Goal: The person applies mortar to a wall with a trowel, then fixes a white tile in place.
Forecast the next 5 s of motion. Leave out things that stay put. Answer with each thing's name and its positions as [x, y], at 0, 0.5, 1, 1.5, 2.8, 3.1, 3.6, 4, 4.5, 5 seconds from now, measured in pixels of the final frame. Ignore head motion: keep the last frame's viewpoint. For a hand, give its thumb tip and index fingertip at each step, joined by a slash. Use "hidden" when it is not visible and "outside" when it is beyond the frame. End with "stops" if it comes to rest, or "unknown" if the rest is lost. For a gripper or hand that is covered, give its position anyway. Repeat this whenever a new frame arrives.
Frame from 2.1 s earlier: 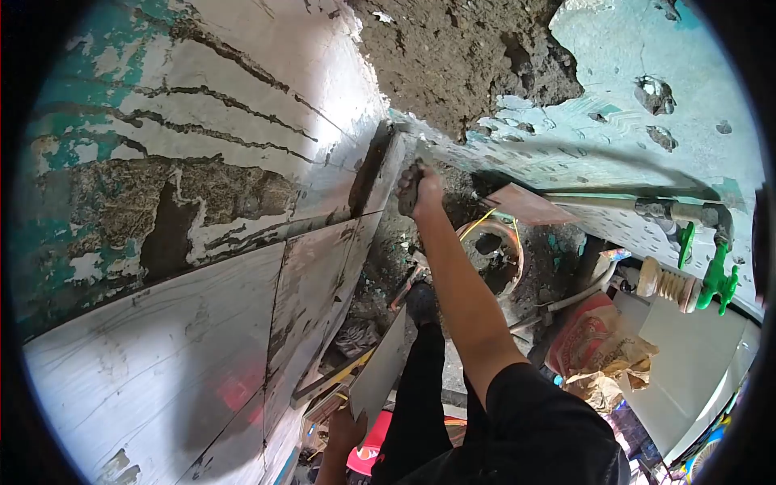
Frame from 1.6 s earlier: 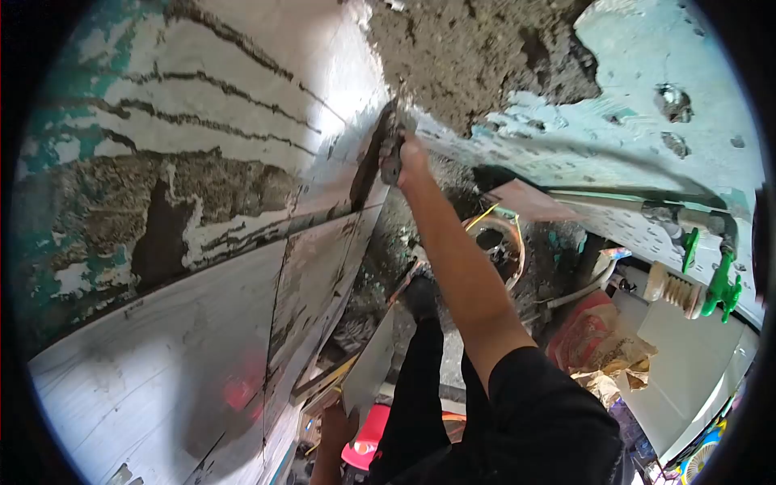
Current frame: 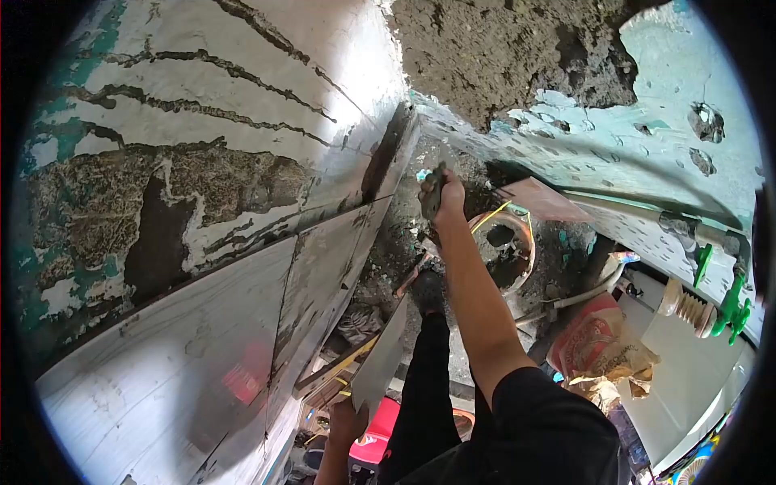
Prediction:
mortar trowel: [436, 181] [436, 163] [430, 155] [403, 104] [432, 139] [433, 127] [428, 126] [497, 205] [498, 270] hidden
white ceramic tile: [381, 361] [381, 358] [385, 354] [392, 355] [386, 352] [389, 351] [394, 349] [393, 341] [406, 320] [416, 212]
left hand: [367, 404]/[359, 395] [367, 405]/[359, 393] [370, 400]/[364, 391] [378, 403]/[370, 393] [372, 398]/[367, 387] [376, 398]/[369, 388] [382, 395]/[374, 386] [378, 393]/[372, 379] [389, 375]/[378, 358] [423, 238]/[396, 218]
right hand: [442, 161]/[438, 167] [440, 153]/[435, 161] [433, 152]/[426, 161] [412, 100]/[408, 108] [433, 159]/[440, 154] [436, 146]/[443, 141] [435, 141]/[441, 132] [499, 225]/[505, 220] [463, 273]/[459, 273] [447, 212]/[439, 205]

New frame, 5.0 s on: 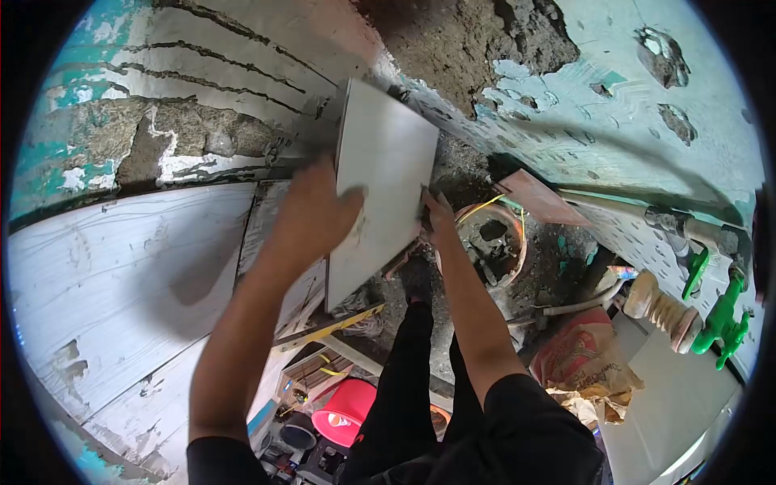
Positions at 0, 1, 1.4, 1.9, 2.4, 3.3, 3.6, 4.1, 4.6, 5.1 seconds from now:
white ceramic tile: [382, 182] [341, 116] [335, 120] [335, 119] [335, 122] [333, 125] [333, 126] stops
left hand: [357, 191]/[339, 174] [319, 80]/[314, 52] [306, 81]/[304, 55] [303, 78]/[309, 56] [305, 79]/[308, 60] [304, 79]/[311, 58] [305, 80]/[311, 57] [305, 81]/[310, 63] [311, 80]/[316, 56] [313, 80]/[321, 53]
right hand: [425, 192]/[421, 185] [387, 140]/[389, 141] [380, 133]/[380, 133] [375, 134]/[383, 132] stops

